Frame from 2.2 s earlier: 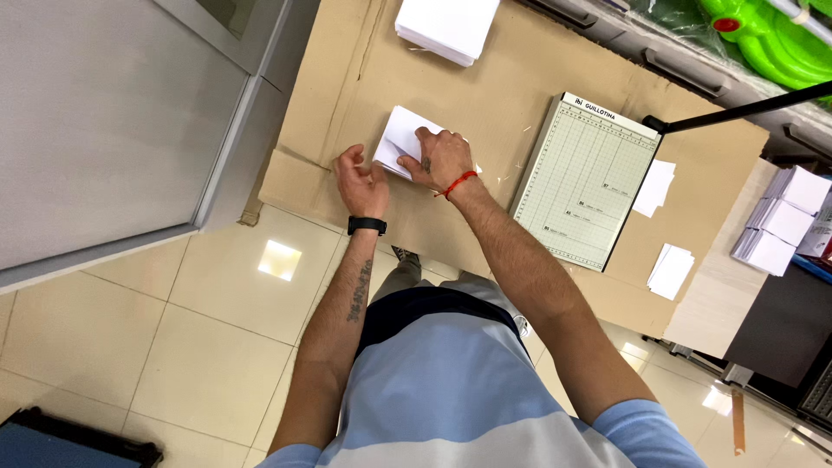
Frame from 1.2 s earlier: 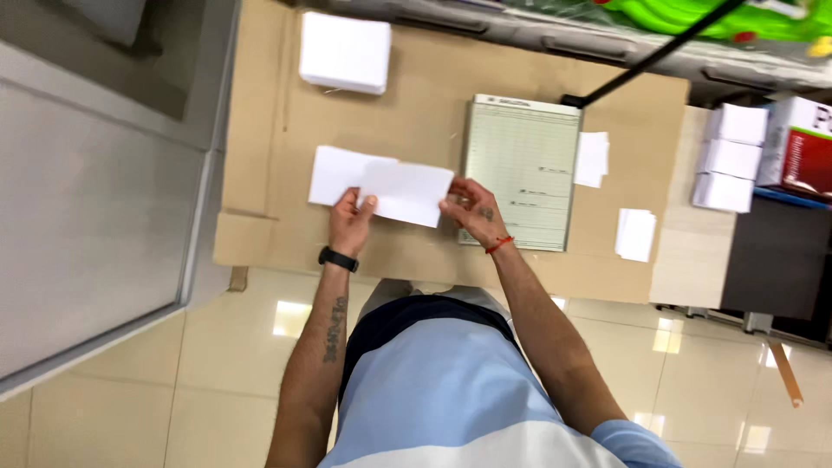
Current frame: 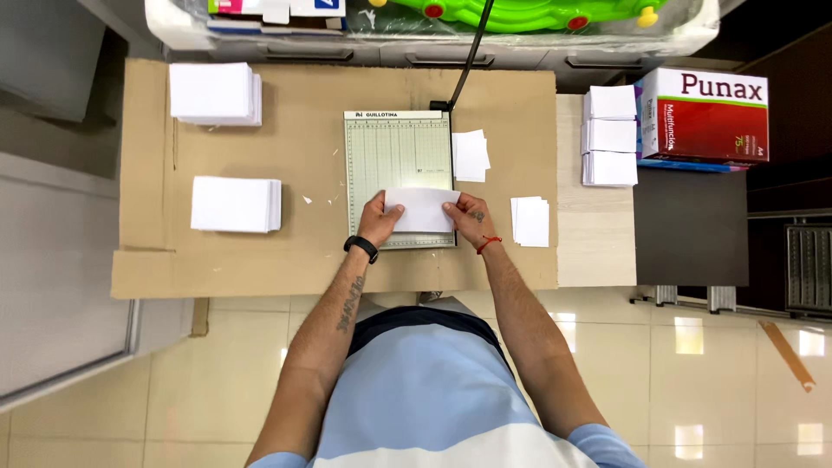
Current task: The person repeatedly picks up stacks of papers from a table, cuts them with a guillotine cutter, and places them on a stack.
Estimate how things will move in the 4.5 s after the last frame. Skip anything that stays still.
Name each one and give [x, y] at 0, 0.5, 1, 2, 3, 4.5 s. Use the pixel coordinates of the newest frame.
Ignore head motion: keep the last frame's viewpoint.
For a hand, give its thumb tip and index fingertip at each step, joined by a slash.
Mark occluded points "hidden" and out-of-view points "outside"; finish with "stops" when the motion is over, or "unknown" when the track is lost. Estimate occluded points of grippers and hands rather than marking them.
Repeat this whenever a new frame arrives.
white paper sheets: [421, 211] [433, 191] [452, 216] [456, 147] stops
black guillotine blade lever: [473, 49] [473, 49] [473, 49] [473, 49] [473, 49] [470, 165]
left hand: [402, 206]/[405, 197] [427, 206]/[426, 203] [428, 216]/[429, 214] [441, 158]/[441, 145] [443, 160]/[445, 141] [446, 162]/[447, 140]
right hand: [442, 204]/[441, 202] [452, 201]/[452, 203] [465, 205]/[464, 202] [469, 148]/[469, 155] [469, 152]/[471, 163] [479, 235]/[488, 237]

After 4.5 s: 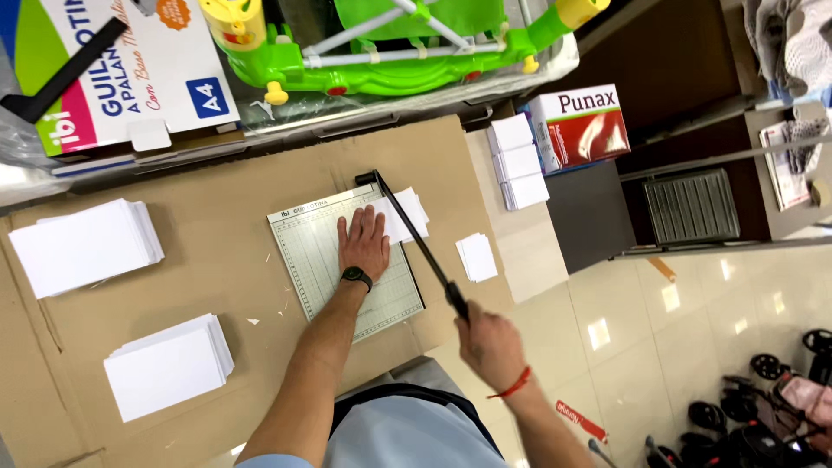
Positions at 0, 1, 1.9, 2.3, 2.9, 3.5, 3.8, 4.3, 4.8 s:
black guillotine blade lever: [424, 247] [447, 222] [378, 156] stops
small pile of cut white paper: [413, 211] [413, 211] [413, 211] [401, 212] [440, 281] [439, 334] [357, 302] [328, 299] [334, 299]
left hand: [388, 237]/[381, 212] [390, 234]/[389, 212] [379, 236]/[373, 205] [410, 225]/[398, 200] [435, 292]/[437, 257] [433, 331]/[437, 310] [346, 305]/[346, 297] [314, 307]/[320, 295] [319, 301]/[321, 295]
right hand: [459, 320]/[468, 319] [475, 252]/[486, 230] [422, 197]/[418, 199] [410, 224]/[408, 223] [464, 341]/[463, 353] [446, 344]/[449, 342] [375, 304]/[373, 298] [337, 300]/[328, 292] [349, 289]/[334, 292]

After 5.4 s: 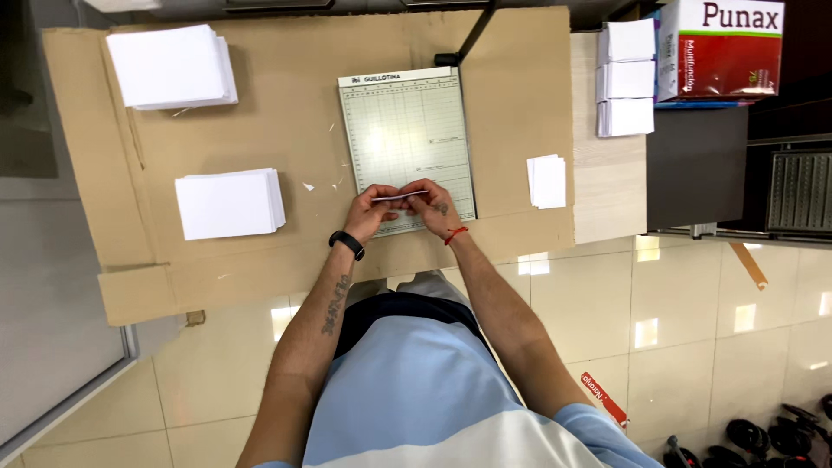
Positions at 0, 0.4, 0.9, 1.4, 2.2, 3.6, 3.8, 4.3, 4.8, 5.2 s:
small pile of cut white paper: [399, 198] [450, 201] hidden hidden hidden hidden hidden hidden hidden hidden
small stack of cut white paper: [546, 182] [546, 182] [546, 182] [548, 188] [542, 231] [409, 189] [406, 189] [412, 191] [482, 206] [545, 187]
left hand: [389, 202]/[398, 189] [425, 201]/[418, 175] [488, 207]/[488, 197] [538, 183]/[550, 161] [532, 225]/[527, 216] [403, 190]/[405, 170] [397, 192]/[397, 170] [401, 192]/[407, 180] [439, 205]/[443, 168] [426, 210]/[431, 197]
right hand: [408, 196]/[402, 186] [460, 210]/[461, 210] [543, 212]/[540, 215] [541, 258]/[536, 258] [544, 238]/[547, 231] [413, 192]/[412, 177] [415, 193]/[415, 176] [415, 195]/[416, 184] [485, 209]/[487, 203] [543, 189]/[548, 187]

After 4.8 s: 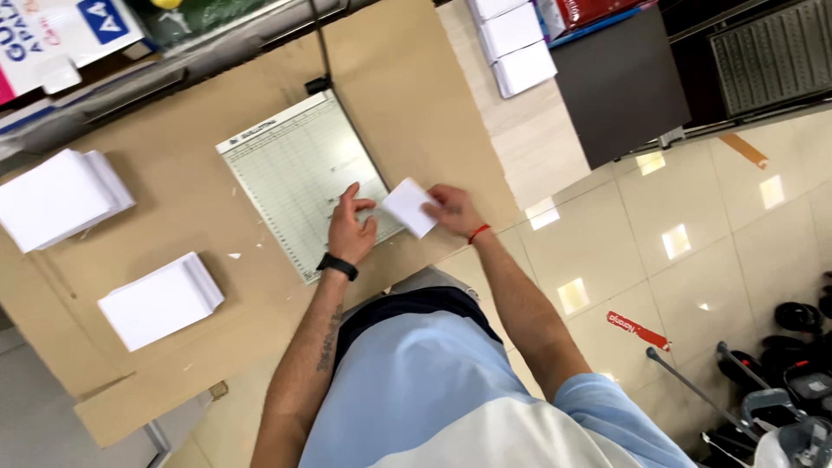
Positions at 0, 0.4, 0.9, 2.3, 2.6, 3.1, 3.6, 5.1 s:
small stack of cut white paper: [412, 207] [479, 158] [479, 160] [441, 190] stops
left hand: [371, 220]/[359, 183] [365, 227]/[365, 213] [366, 229]/[366, 219] [267, 415]/[268, 409] [284, 447]/[288, 439] [227, 426]/[231, 415] outside [228, 425]/[228, 414]
right hand: [421, 206]/[422, 198] [482, 158]/[488, 155] [482, 164]/[494, 162] [176, 329]/[149, 314] [181, 329]/[152, 310] [178, 335]/[151, 312] [191, 327]/[171, 302] [174, 333]/[143, 302]

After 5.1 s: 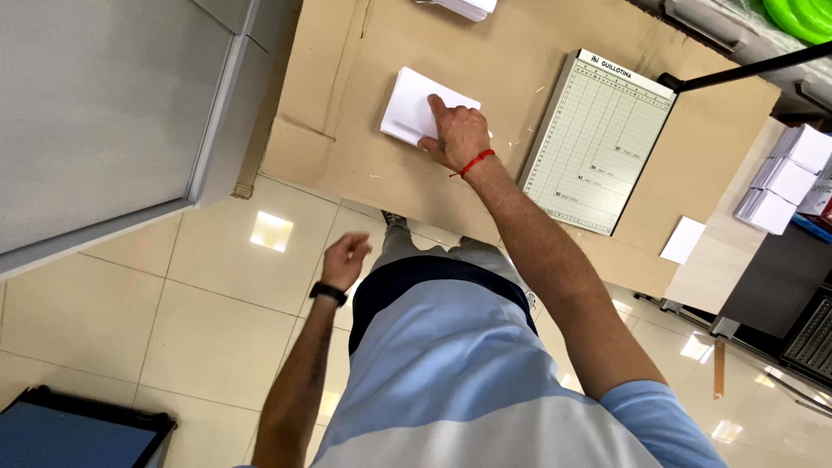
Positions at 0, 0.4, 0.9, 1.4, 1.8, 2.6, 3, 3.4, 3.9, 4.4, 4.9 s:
white paper sheets: [429, 110] [431, 108] [430, 108] [429, 110] [430, 107] [431, 105] [430, 106] [433, 108] [430, 114] [491, 161] [616, 207]
left hand: [369, 245]/[371, 236] [384, 162]/[374, 123] [389, 157]/[378, 120] [387, 146]/[381, 122] [390, 129]/[383, 119] [402, 126]/[391, 111] [392, 127]/[383, 110] [392, 125]/[390, 108] [406, 113]/[397, 113] [458, 155]/[463, 153] [594, 192]/[609, 191]
right hand: [422, 144]/[432, 99] [429, 132]/[435, 102] [431, 133]/[434, 109] [421, 134]/[436, 111] [411, 144]/[442, 113] [408, 133]/[443, 119] [411, 127]/[442, 119] [415, 126]/[443, 119] [410, 161]/[436, 104] [510, 177]/[517, 163] [630, 220]/[636, 210]

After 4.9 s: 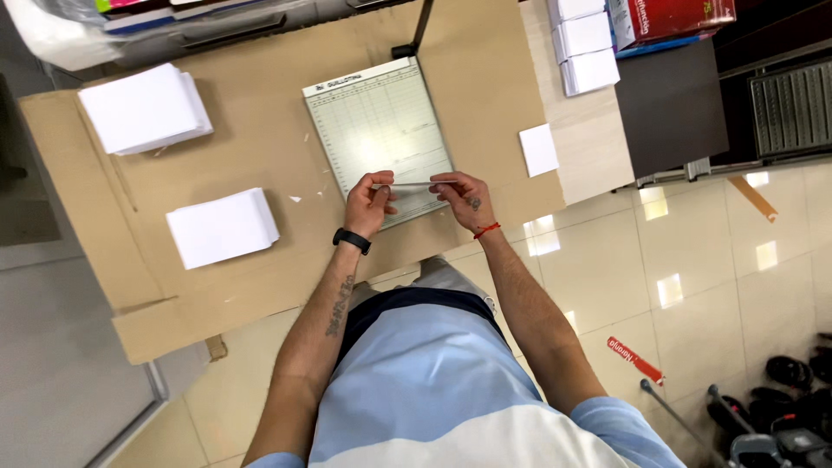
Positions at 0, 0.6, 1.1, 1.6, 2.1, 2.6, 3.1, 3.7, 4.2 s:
white paper sheets: [412, 186] [444, 160] [440, 154] [434, 135] [432, 165] [427, 165] [447, 157] [443, 107] [431, 93]
left hand: [384, 189]/[393, 180] [418, 167]/[421, 159] [414, 164]/[420, 154] [435, 163]/[425, 159] [423, 173]/[429, 179] [415, 174]/[421, 164] [421, 174]/[417, 182] [408, 123]/[407, 109] [418, 109]/[418, 84]
right hand: [436, 186]/[432, 175] [458, 153]/[454, 147] [457, 149]/[455, 144] [454, 142]/[452, 144] [446, 172]/[448, 164] [443, 166]/[441, 155] [447, 161]/[448, 158] [458, 103]/[460, 108] [442, 84]/[444, 89]

